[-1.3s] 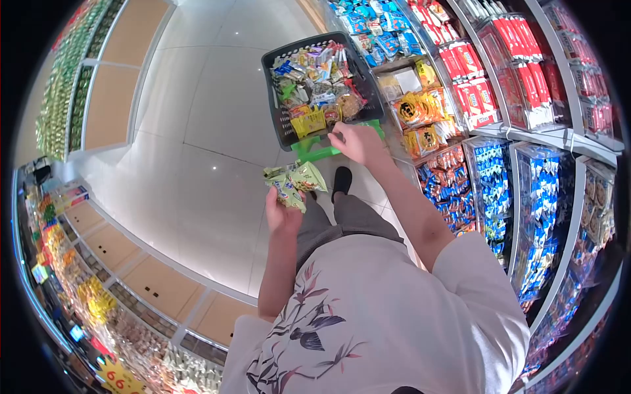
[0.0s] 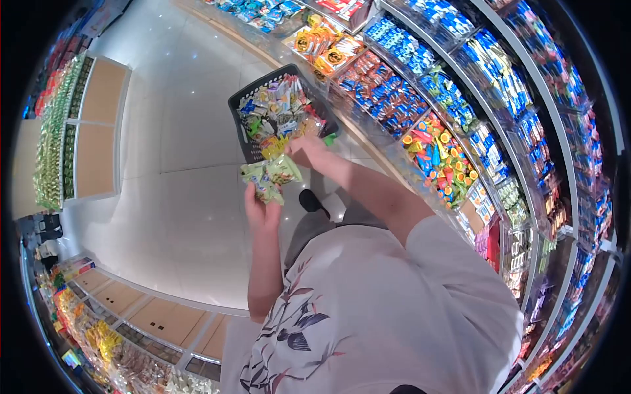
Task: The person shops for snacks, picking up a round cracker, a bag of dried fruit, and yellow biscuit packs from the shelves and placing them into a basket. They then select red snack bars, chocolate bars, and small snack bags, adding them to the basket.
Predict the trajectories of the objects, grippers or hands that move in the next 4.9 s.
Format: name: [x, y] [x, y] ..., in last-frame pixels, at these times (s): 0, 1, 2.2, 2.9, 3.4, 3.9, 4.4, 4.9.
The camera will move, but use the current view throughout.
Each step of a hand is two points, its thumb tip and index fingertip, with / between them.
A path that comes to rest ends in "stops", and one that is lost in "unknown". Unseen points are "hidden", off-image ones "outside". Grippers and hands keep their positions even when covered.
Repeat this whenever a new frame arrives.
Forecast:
black shopping basket with green handle: [281, 113] [328, 174] [353, 206] stops
light green snack packet: [283, 170] [381, 260] [492, 288] [514, 262] [514, 201] [511, 199] hidden hidden
light green snack packet: [262, 183] [368, 271] [488, 282] [496, 261] [494, 233] [506, 211] [506, 201] [506, 201]
left hand: [247, 184]/[253, 170] [360, 275]/[362, 262] [487, 283]/[490, 278] [498, 258]/[499, 253] [497, 228]/[495, 224] [510, 211]/[507, 204] [509, 201]/[505, 196] [508, 203]/[505, 202]
right hand: [288, 147]/[296, 152] [382, 242]/[384, 236] [504, 285]/[496, 276] [519, 262]/[515, 257] [513, 203]/[514, 197] [506, 207]/[512, 198] [509, 207]/[513, 200] [516, 208]/[517, 203]

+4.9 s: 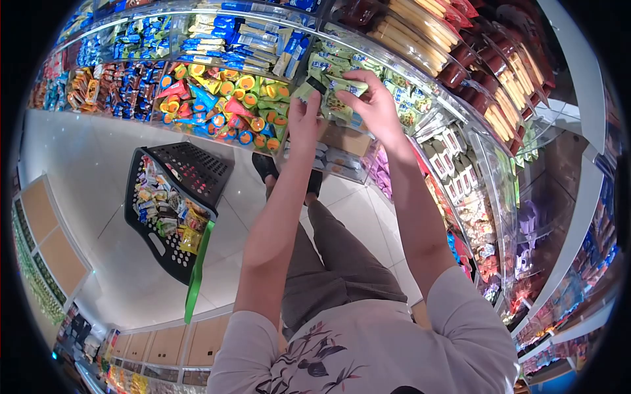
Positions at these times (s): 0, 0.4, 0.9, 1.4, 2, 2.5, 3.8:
light green snack packet: [310, 93] [321, 107] [335, 111] [319, 106] [354, 109] [356, 113] [329, 77]
light green snack packet: [344, 97] [349, 102] [372, 99] [359, 118] [359, 121] [358, 125] [350, 88]
left hand: [317, 93]/[314, 95] [314, 100]/[328, 90] [339, 125]/[327, 91] [310, 106]/[315, 98] [346, 122]/[346, 108] [349, 106]/[347, 98] [314, 98]/[327, 85]
right hand: [340, 93]/[347, 78] [353, 88]/[353, 72] [370, 94]/[377, 77] [363, 112]/[368, 102] [349, 119]/[370, 94] [349, 134]/[362, 98] [342, 69]/[347, 54]

